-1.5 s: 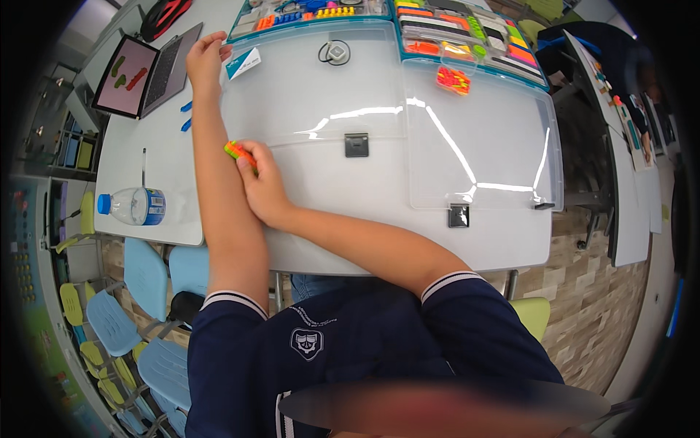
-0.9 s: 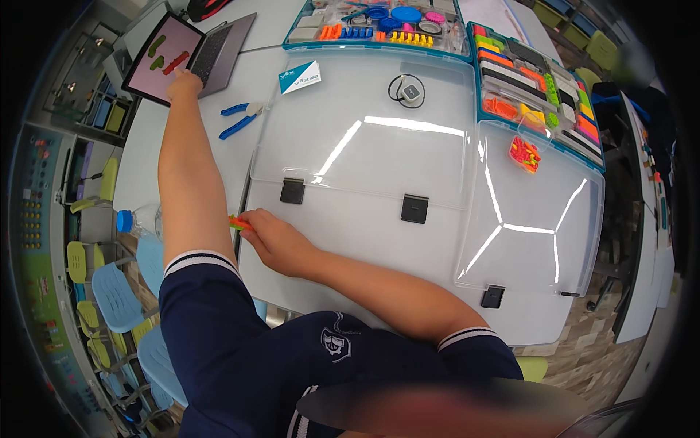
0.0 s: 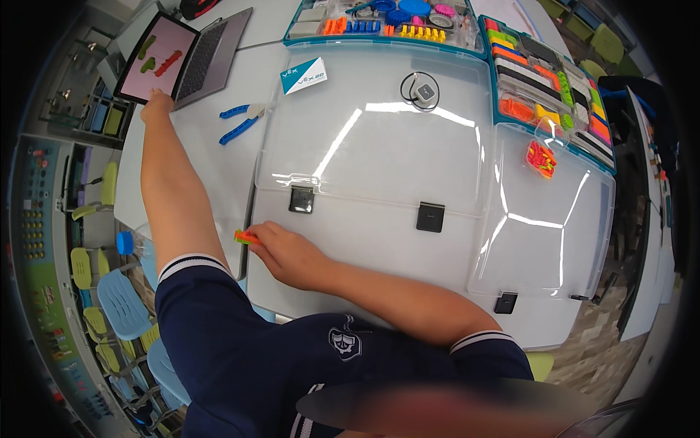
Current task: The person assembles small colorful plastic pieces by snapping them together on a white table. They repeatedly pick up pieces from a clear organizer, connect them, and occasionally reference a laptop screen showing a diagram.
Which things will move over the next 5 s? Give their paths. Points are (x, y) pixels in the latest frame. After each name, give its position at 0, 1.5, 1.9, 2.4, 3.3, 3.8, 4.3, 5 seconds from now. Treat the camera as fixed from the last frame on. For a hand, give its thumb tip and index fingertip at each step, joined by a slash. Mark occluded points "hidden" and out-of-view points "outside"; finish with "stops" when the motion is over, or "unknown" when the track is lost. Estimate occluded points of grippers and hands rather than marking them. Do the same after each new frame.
green and orange plastic beam assembly: (247, 238) (246, 239) (246, 239) (246, 238) (248, 236) (267, 195) (484, 129) (507, 154)
left hand: (159, 101)/(154, 92) (165, 97)/(161, 88) (160, 102)/(158, 96) (171, 102)/(169, 92) (184, 72)/(179, 62) (267, 9)/outside (451, 111)/(465, 106) (505, 150)/(503, 142)

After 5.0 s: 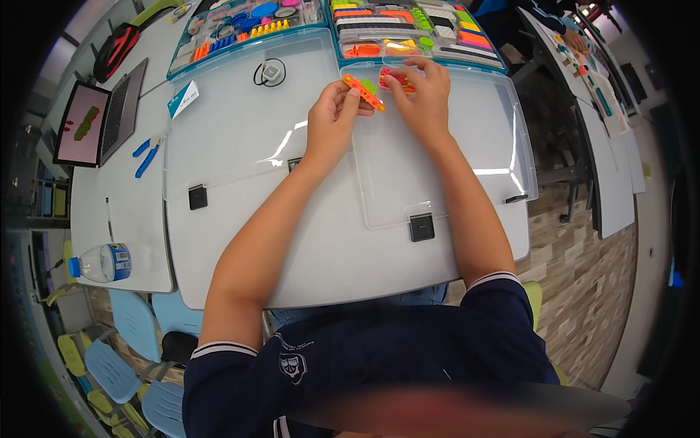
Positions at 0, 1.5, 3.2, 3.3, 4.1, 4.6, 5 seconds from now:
green and orange plastic beam assembly: (363, 92) (373, 104) (379, 127) (378, 127) (365, 105) stops
left hand: (356, 88)/(359, 84) (370, 110)/(374, 95) (364, 122)/(376, 118) (364, 120)/(376, 114) (364, 107)/(365, 100) (366, 109)/(369, 96) (369, 110)/(365, 88)
right hand: (390, 80)/(395, 73) (408, 73)/(405, 76) (392, 114)/(393, 116) (390, 113)/(391, 115) (412, 91)/(405, 82) (408, 65)/(412, 64) (410, 59)/(414, 61)

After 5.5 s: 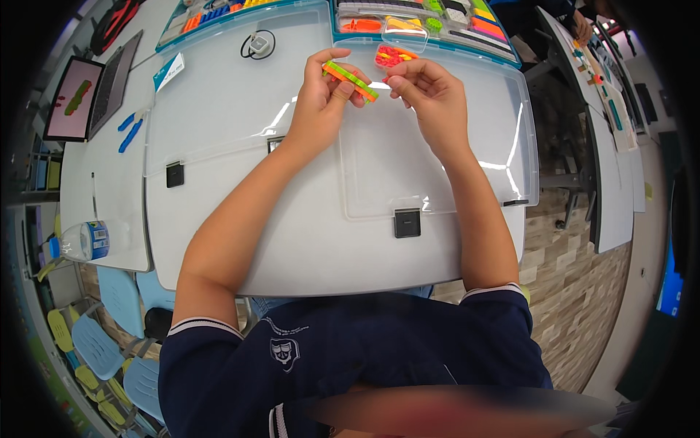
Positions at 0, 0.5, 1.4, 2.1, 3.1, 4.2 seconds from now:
green and orange plastic beam assembly: (350, 81) (358, 88) (356, 82) (359, 79) (359, 81) (364, 93)
small red connector pin: (386, 79) (371, 92) hidden hidden hidden hidden
left hand: (356, 79)/(349, 54) (369, 98)/(361, 67) (358, 83)/(354, 64) (357, 81)/(355, 71) (354, 80)/(354, 71) (375, 95)/(365, 63)
right hand: (391, 77)/(389, 72) (381, 86)/(378, 86) (382, 83)/(374, 74) (378, 85)/(376, 73) (375, 86)/(375, 76) (379, 94)/(384, 94)

